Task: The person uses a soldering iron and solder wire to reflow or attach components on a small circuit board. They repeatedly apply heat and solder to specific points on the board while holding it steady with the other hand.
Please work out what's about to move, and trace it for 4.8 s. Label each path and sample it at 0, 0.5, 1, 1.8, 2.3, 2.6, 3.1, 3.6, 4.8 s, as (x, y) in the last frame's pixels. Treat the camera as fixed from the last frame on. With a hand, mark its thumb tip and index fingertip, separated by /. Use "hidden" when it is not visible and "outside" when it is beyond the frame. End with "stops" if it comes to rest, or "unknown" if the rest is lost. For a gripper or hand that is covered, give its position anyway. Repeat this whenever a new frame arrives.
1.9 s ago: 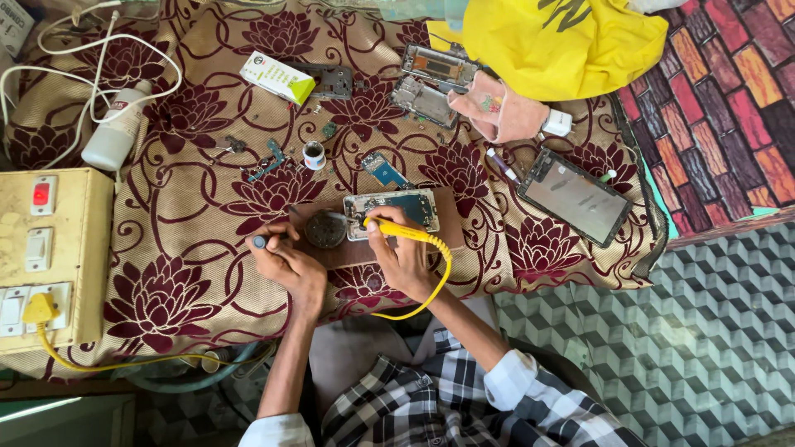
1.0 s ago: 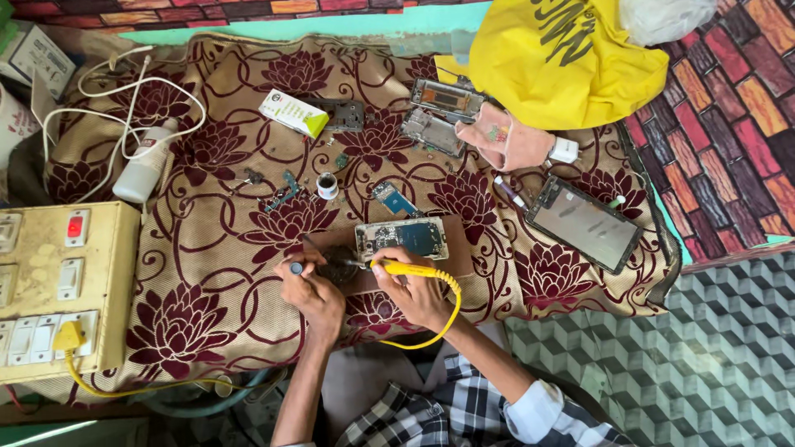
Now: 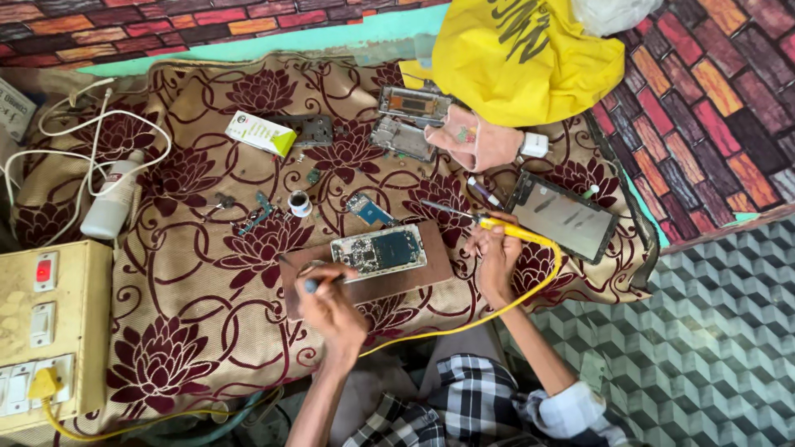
yellow soldering iron: (494, 225) (478, 248) (462, 257) (452, 256) (426, 228) (425, 230) (429, 200) (444, 211) (441, 247)
thin blue-gray screwdriver: (311, 286) (339, 283) (341, 282) (333, 277) (324, 270) (332, 269) (342, 274) (343, 274) (365, 273)
left hand: (321, 287)/(336, 273) (344, 273)/(350, 270) (346, 274)/(354, 270) (344, 278)/(350, 269) (333, 264)/(339, 261) (340, 275)/(347, 261) (349, 282)/(353, 266) (346, 277)/(353, 268) (355, 272)/(367, 266)
right hand: (497, 225)/(489, 218) (474, 245)/(466, 240) (451, 251)/(447, 251) (439, 251)/(435, 250) (408, 225)/(413, 236) (408, 221)/(415, 235) (409, 202)/(417, 214) (428, 207)/(425, 219) (426, 240)/(429, 250)

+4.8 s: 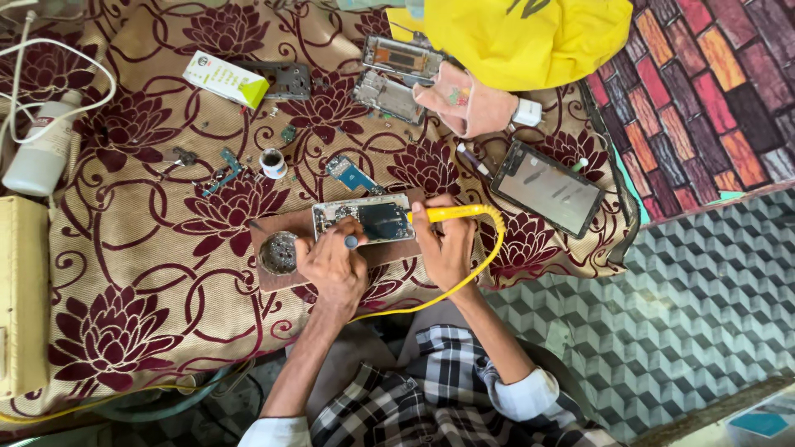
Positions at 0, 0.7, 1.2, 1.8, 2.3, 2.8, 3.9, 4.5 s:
yellow soldering iron: (435, 215) (471, 211) (485, 205) (485, 209) (491, 208) (488, 220) (473, 230) (478, 236)
thin blue-gray screwdriver: (352, 241) (343, 236) (353, 240) (348, 239) (350, 236) (304, 236) (333, 245) (323, 247)
left hand: (340, 240)/(354, 233) (335, 232)/(354, 228) (361, 238)/(371, 230) (358, 233)/(367, 232) (356, 235)/(365, 237) (317, 233)/(326, 230) (337, 241)/(346, 241) (329, 239)/(338, 242)
right hand: (419, 207)/(421, 218) (467, 203)/(458, 212) (484, 197)/(476, 204) (487, 200)/(479, 205) (495, 201)/(481, 214) (492, 210)/(475, 216) (470, 224)/(466, 224) (477, 230)/(472, 231)

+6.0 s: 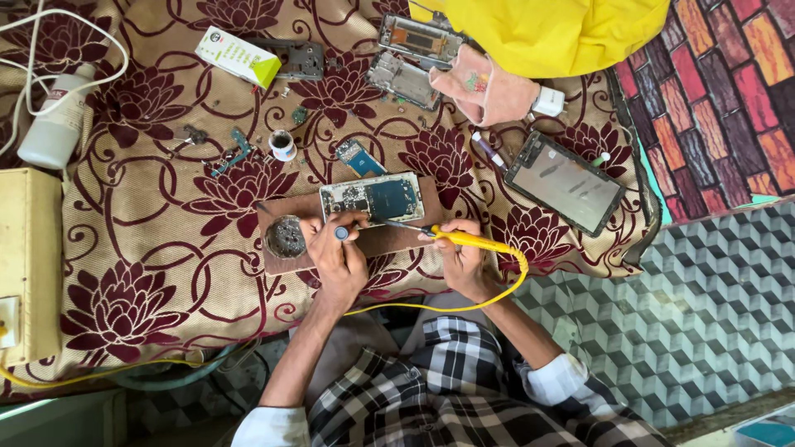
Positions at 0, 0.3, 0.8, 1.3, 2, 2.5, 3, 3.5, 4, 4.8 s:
yellow soldering iron: (455, 237) (458, 226) (459, 214) (462, 213) (462, 213) (461, 217) (462, 219) (461, 222) (459, 219) (463, 224)
right hand: (440, 238)/(447, 230) (449, 222)/(449, 219) (451, 211)/(447, 212) (457, 208)/(451, 208) (453, 205)/(449, 205) (451, 212)/(447, 212) (452, 216)/(449, 219) stops

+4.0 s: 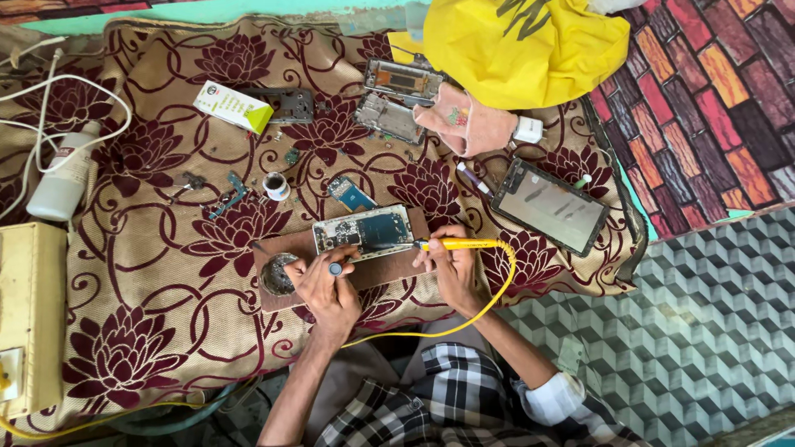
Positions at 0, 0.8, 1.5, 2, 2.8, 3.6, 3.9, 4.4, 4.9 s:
yellow soldering iron: (445, 243) (449, 249) (448, 255) (449, 260) (448, 258) (487, 252) (486, 252) (482, 257) (479, 236)
right hand: (436, 241)/(432, 242) (437, 246)/(434, 247) (433, 254)/(434, 251) (435, 258)/(437, 253) (433, 256)/(436, 252) (487, 242)/(484, 247) (487, 242)/(483, 246) (477, 247)/(476, 249) (476, 224)/(472, 235)

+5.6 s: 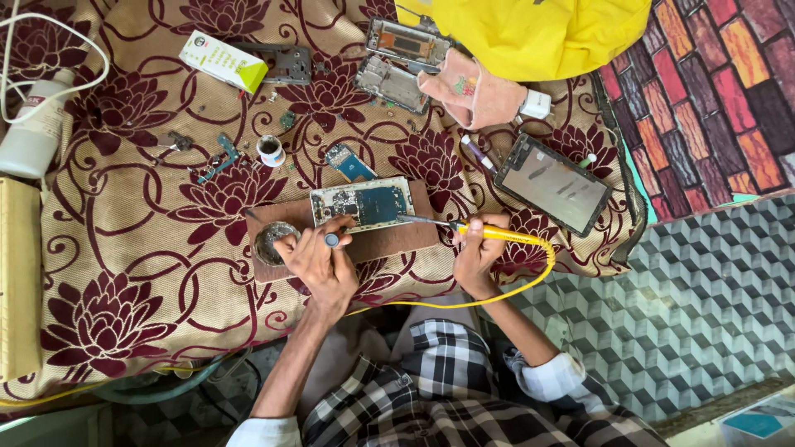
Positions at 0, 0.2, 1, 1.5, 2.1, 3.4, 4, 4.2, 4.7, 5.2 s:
yellow soldering iron: (479, 230) (481, 227) (485, 213) (482, 214) (483, 213) (482, 214) (488, 209) (493, 203) (491, 213) (486, 213)
thin blue-gray screwdriver: (332, 240) (333, 241) (346, 242) (350, 241) (345, 239) (339, 240) (342, 240) (345, 240) (341, 240) (338, 242)
left hand: (334, 236)/(347, 231) (334, 238)/(347, 234) (345, 233)/(354, 225) (348, 233)/(350, 222) (347, 232)/(351, 217) (347, 227)/(356, 224) (353, 229)/(348, 216) (355, 230)/(350, 217) (354, 232)/(350, 217) (347, 231)/(354, 226)
right hand: (475, 221)/(475, 224) (477, 218)/(477, 220) (482, 205)/(478, 212) (479, 206)/(477, 214) (482, 205)/(478, 213) (478, 202)/(477, 215) (484, 198)/(481, 207) (491, 192)/(485, 200) (490, 203)/(484, 205) (488, 203)/(482, 211)

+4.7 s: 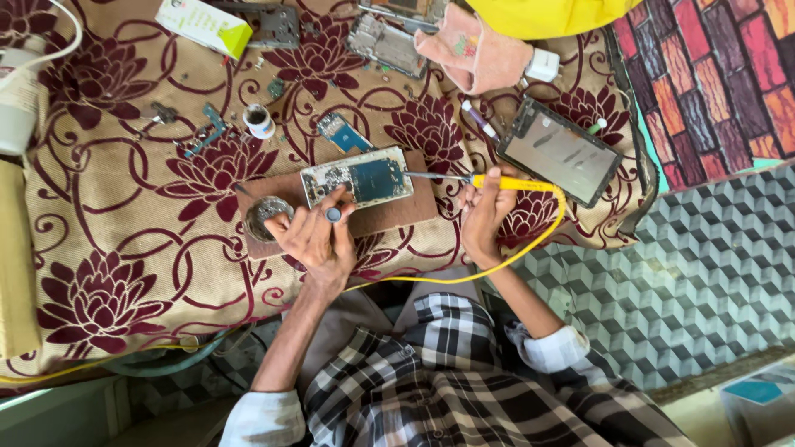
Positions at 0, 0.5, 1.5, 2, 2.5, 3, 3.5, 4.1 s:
yellow soldering iron: (494, 183) (490, 182) (491, 183) (490, 181) (490, 187) (497, 187) (486, 188) (474, 205)
right hand: (494, 171)/(488, 174) (491, 172)/(485, 180) (491, 173)/(485, 176) (490, 172)/(484, 176) (492, 176)/(487, 181) (500, 176)/(495, 183) (485, 175)/(483, 182) (464, 192)/(468, 195)

